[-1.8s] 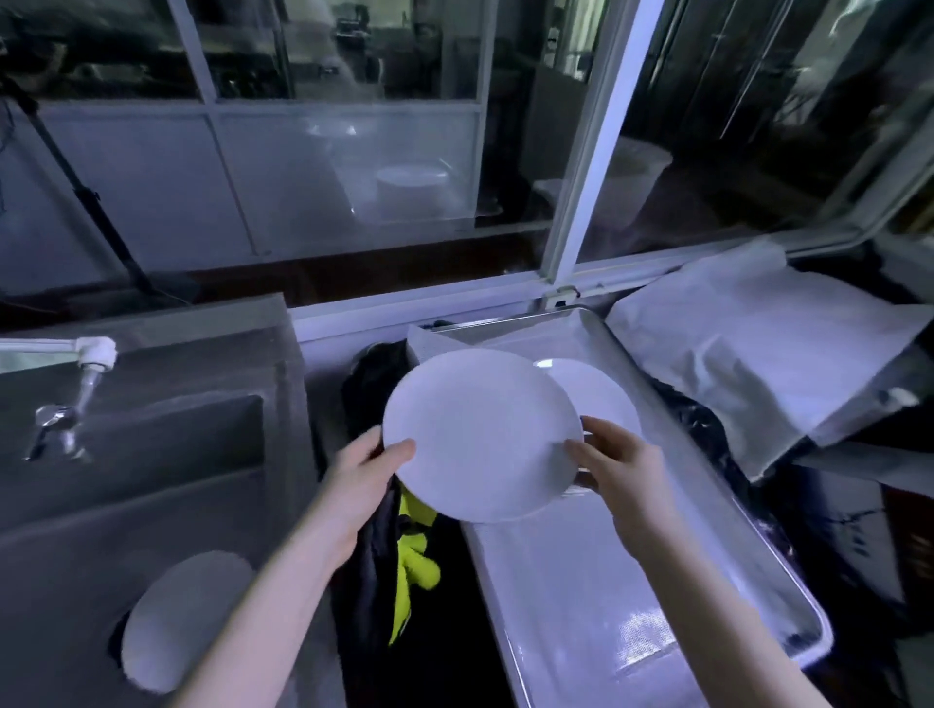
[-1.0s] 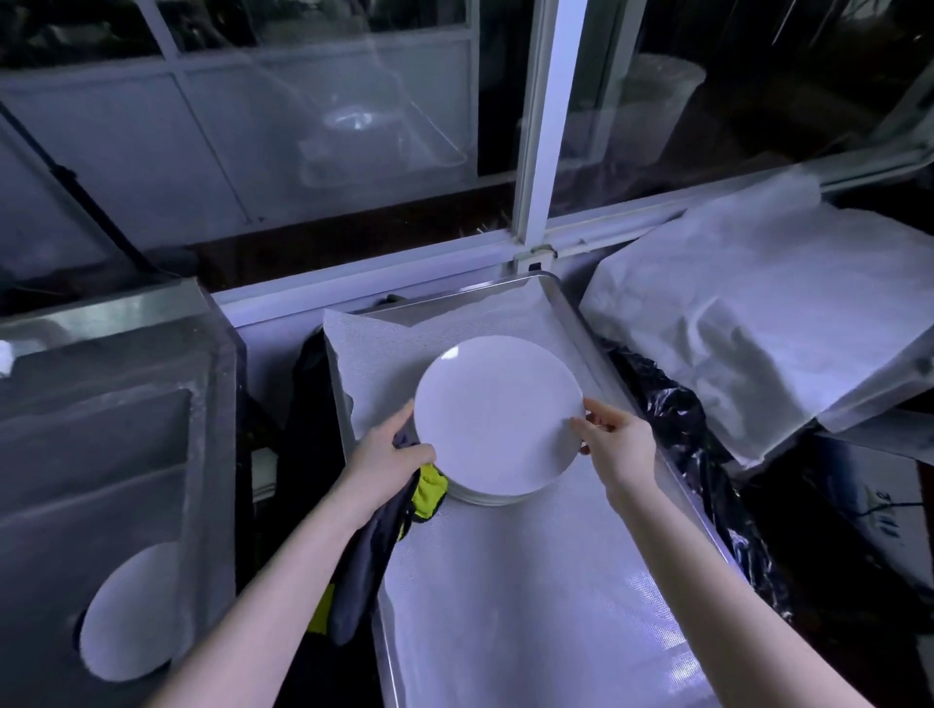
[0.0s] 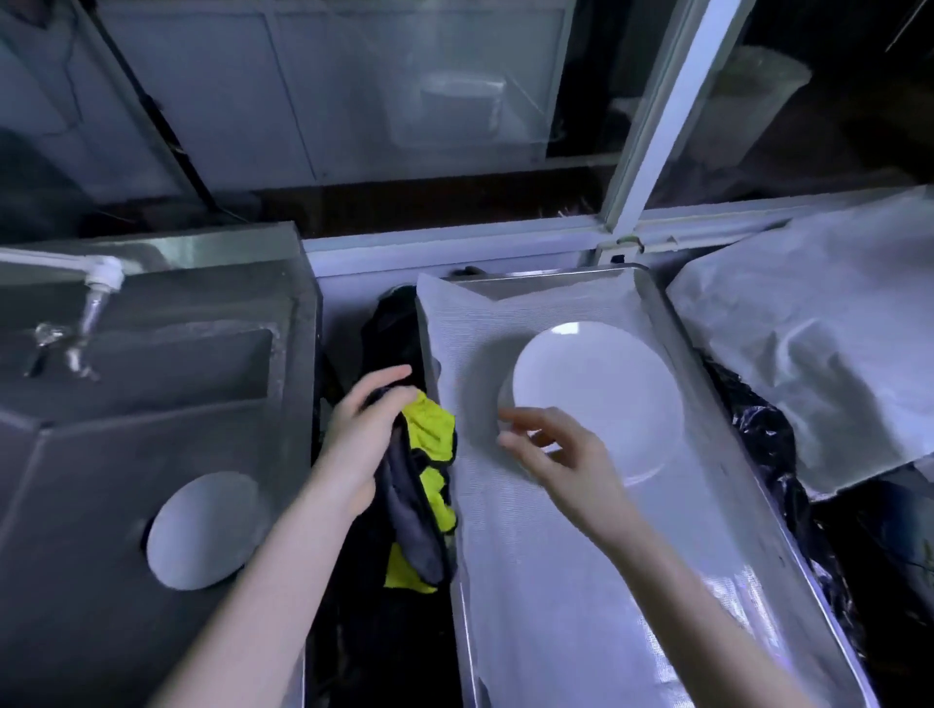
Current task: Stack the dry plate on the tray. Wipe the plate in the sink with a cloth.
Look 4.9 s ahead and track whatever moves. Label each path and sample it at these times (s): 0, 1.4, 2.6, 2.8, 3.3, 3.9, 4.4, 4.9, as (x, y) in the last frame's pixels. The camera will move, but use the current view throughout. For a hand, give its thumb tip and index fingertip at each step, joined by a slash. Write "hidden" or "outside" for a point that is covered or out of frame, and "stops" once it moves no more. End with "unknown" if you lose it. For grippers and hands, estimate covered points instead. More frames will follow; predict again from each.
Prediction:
white plate: (206, 530) (206, 530) (150, 483) (113, 485) (25, 482) outside outside outside
yellow and gray cloth: (417, 482) (96, 578) (85, 570) (31, 526) outside outside outside outside
left hand: (414, 392)/(417, 369) (110, 539)/(116, 551) (92, 555)/(90, 537) (21, 544)/(16, 503) outside outside outside outside
right hand: (502, 439)/(499, 421) (201, 508)/(220, 502) (189, 480)/(190, 451) (162, 482)/(158, 447) (88, 480)/(72, 438) (51, 494)/(7, 451) (6, 466)/outside (3, 459)/outside

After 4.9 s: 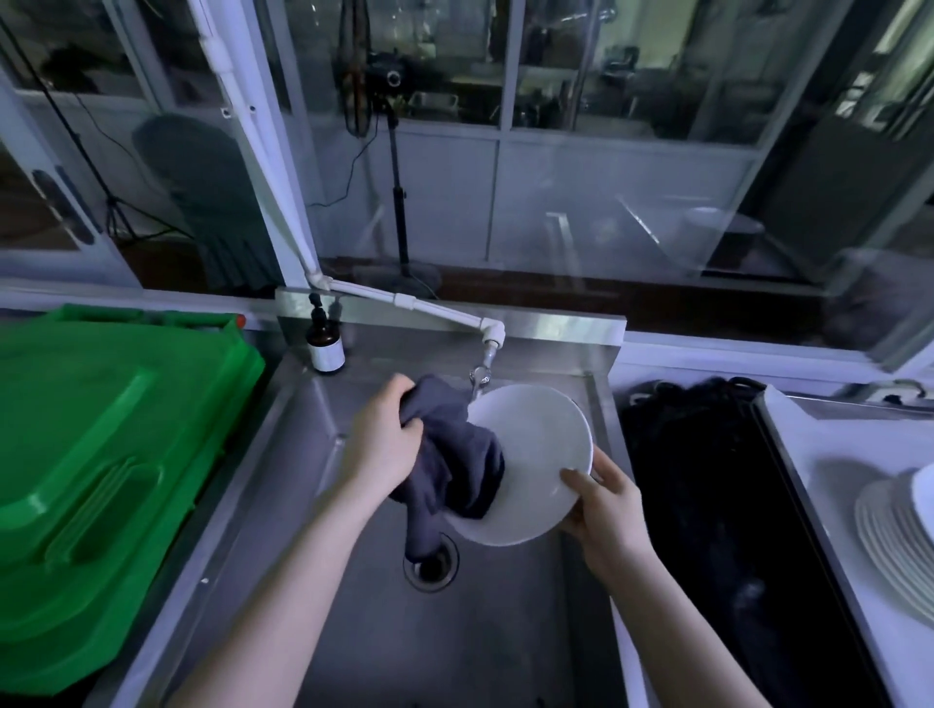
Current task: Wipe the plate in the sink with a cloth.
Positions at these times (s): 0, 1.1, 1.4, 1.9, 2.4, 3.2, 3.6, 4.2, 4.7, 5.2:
white plate: (520, 464) (573, 446) (573, 447) (586, 454) (596, 445) (614, 518) (590, 488) (566, 422) (578, 439) (582, 439)
yellow and gray cloth: (447, 461) (480, 561) (490, 472) (506, 476) (530, 466) (523, 510) (488, 515) (525, 534) (496, 526) (483, 493)
left hand: (410, 419)/(414, 403) (506, 484)/(508, 424) (562, 484)/(563, 435) (575, 483)/(566, 421) (570, 501)/(556, 442) (567, 429)/(552, 433) (511, 423)/(504, 440) (470, 395)/(481, 417) (475, 402)/(483, 440) (486, 387)/(496, 418)
right hand: (560, 479)/(553, 442) (613, 471)/(608, 426) (584, 496)/(572, 468) (592, 506)/(581, 468) (630, 486)/(621, 432) (593, 426)/(577, 411) (618, 407)/(604, 402) (642, 396)/(648, 396) (644, 370)/(670, 425) (644, 359)/(673, 413)

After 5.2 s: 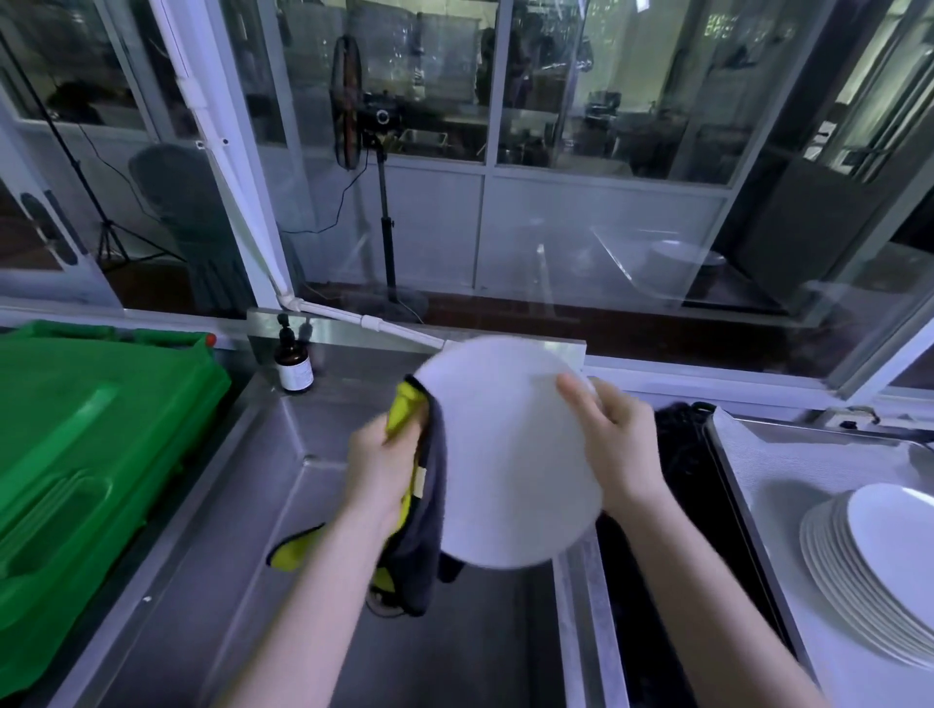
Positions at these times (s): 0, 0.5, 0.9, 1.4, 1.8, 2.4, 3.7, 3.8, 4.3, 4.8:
white plate: (505, 451) (522, 491) (491, 432) (519, 478) (493, 447) (490, 427) (504, 490) (490, 444) (460, 438) (452, 427)
yellow and gray cloth: (412, 504) (417, 493) (463, 555) (402, 505) (443, 558) (470, 553) (387, 515) (404, 504) (398, 514) (407, 524)
left hand: (420, 401)/(428, 431) (471, 412)/(442, 434) (393, 416)/(418, 447) (451, 397)/(430, 428) (404, 409)/(414, 436) (405, 418)/(426, 438) (432, 409)/(428, 437) (399, 399)/(418, 431) (365, 419)/(385, 444) (406, 403)/(438, 439)
right hand: (561, 375)/(589, 426) (515, 398)/(553, 416) (579, 400)/(577, 461) (527, 383)/(578, 420) (551, 380)/(551, 409) (561, 400)/(536, 426) (511, 386)/(548, 421) (540, 371)/(550, 418) (520, 525)/(487, 460) (470, 473)/(457, 489)

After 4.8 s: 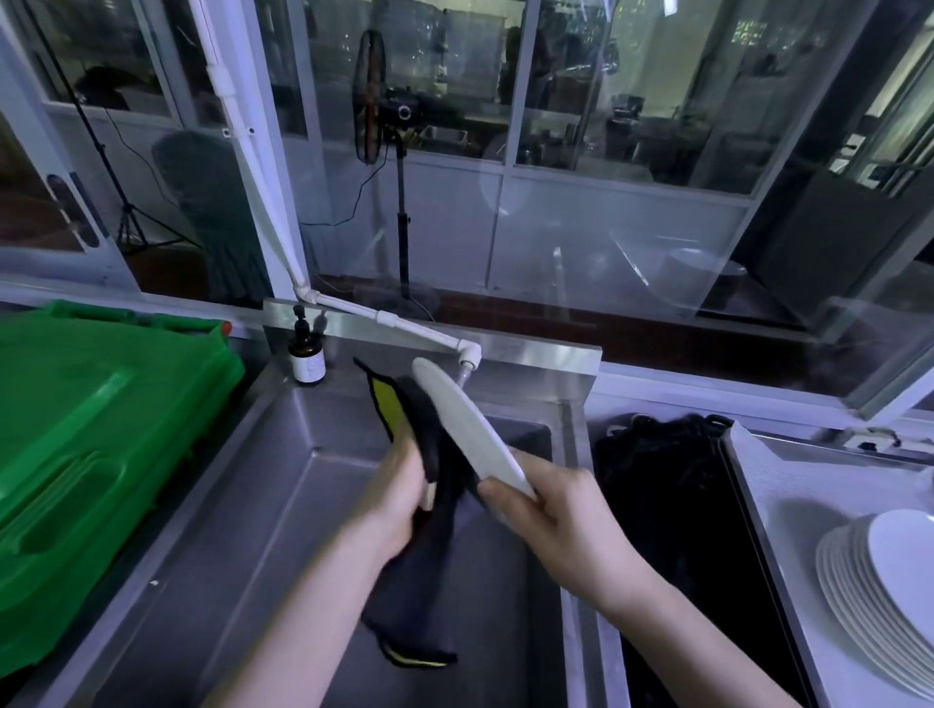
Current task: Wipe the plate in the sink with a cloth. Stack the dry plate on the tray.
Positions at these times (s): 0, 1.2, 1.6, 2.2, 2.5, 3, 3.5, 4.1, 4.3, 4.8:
white plate: (473, 431) (522, 479) (530, 429) (537, 435) (528, 469) (527, 482) (524, 438) (530, 484) (517, 495) (463, 464)
yellow and gray cloth: (420, 526) (455, 466) (457, 483) (479, 477) (437, 552) (470, 485) (475, 491) (449, 575) (416, 622) (418, 612)
left hand: (424, 403)/(454, 441) (495, 488)/(506, 453) (483, 510)/(482, 464) (520, 478)/(521, 446) (473, 427)/(465, 399) (508, 426)/(505, 399) (501, 502)/(496, 457) (468, 464)/(470, 451) (431, 499)/(431, 526) (428, 419)/(436, 431)
right hand: (489, 479)/(476, 494) (535, 454)/(551, 399) (586, 416)/(601, 364) (566, 444)/(580, 392) (558, 459)/(577, 399) (537, 469)/(561, 403) (563, 433)/(582, 379) (548, 476)/(570, 411) (550, 485)/(562, 434) (485, 514)/(452, 464)

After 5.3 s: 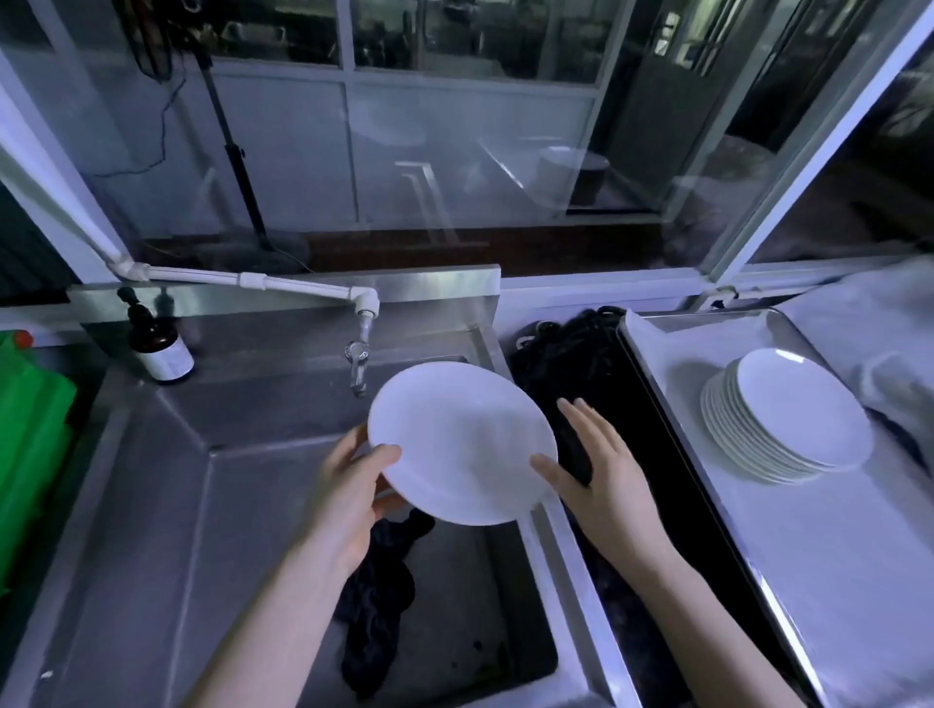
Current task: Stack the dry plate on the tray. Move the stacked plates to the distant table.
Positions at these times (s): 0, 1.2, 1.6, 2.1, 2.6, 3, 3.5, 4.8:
white plate: (463, 442) (918, 501) (818, 413) (803, 409) (800, 411) (797, 412) (807, 400) outside
stack of white plates: (782, 419) (782, 419) (782, 419) (782, 419) (778, 423) (775, 423) (784, 411) outside
left hand: (395, 452)/(398, 424) (826, 484)/(832, 454) (761, 417)/(764, 385) (750, 411)/(752, 381) (773, 398)/(758, 382) (771, 399)/(749, 377) (778, 384)/(754, 363) outside
right hand: (530, 462)/(557, 399) outside (880, 445)/(884, 435) (862, 430)/(857, 421) (837, 407)/(831, 408) (824, 405)/(827, 408) (836, 398)/(840, 393) outside

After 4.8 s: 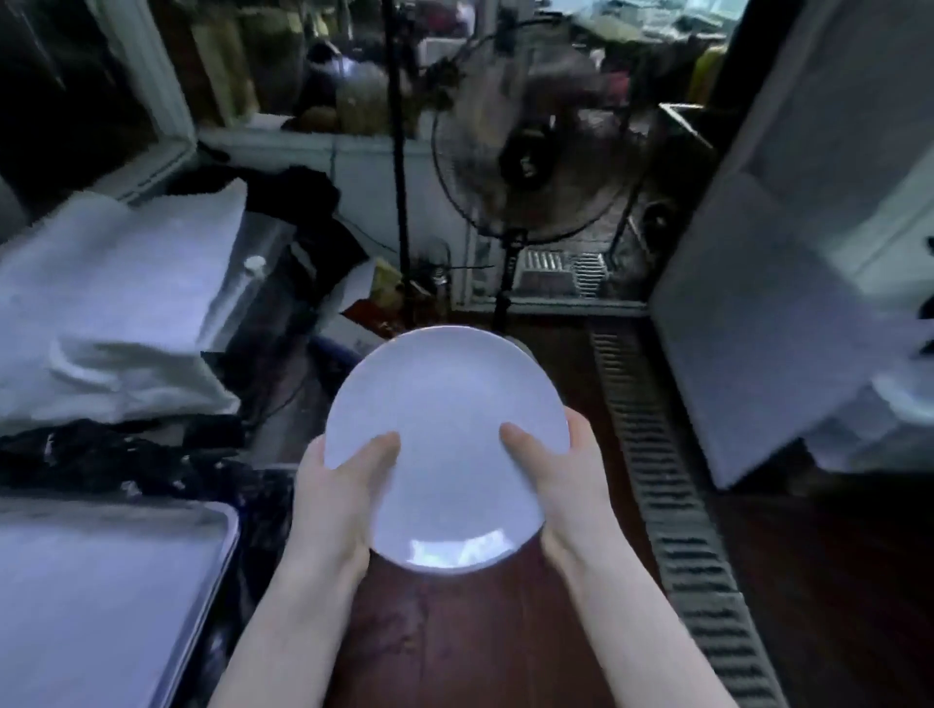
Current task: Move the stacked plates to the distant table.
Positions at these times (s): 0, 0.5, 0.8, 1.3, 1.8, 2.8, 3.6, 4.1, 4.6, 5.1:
white plate: (447, 445) outside outside outside hidden hidden outside hidden hidden hidden
stack of white plates: (447, 451) outside outside outside hidden hidden hidden hidden hidden hidden
left hand: (392, 441)/(381, 422) outside outside outside unknown
right hand: (502, 434)/(522, 410) outside outside outside unknown

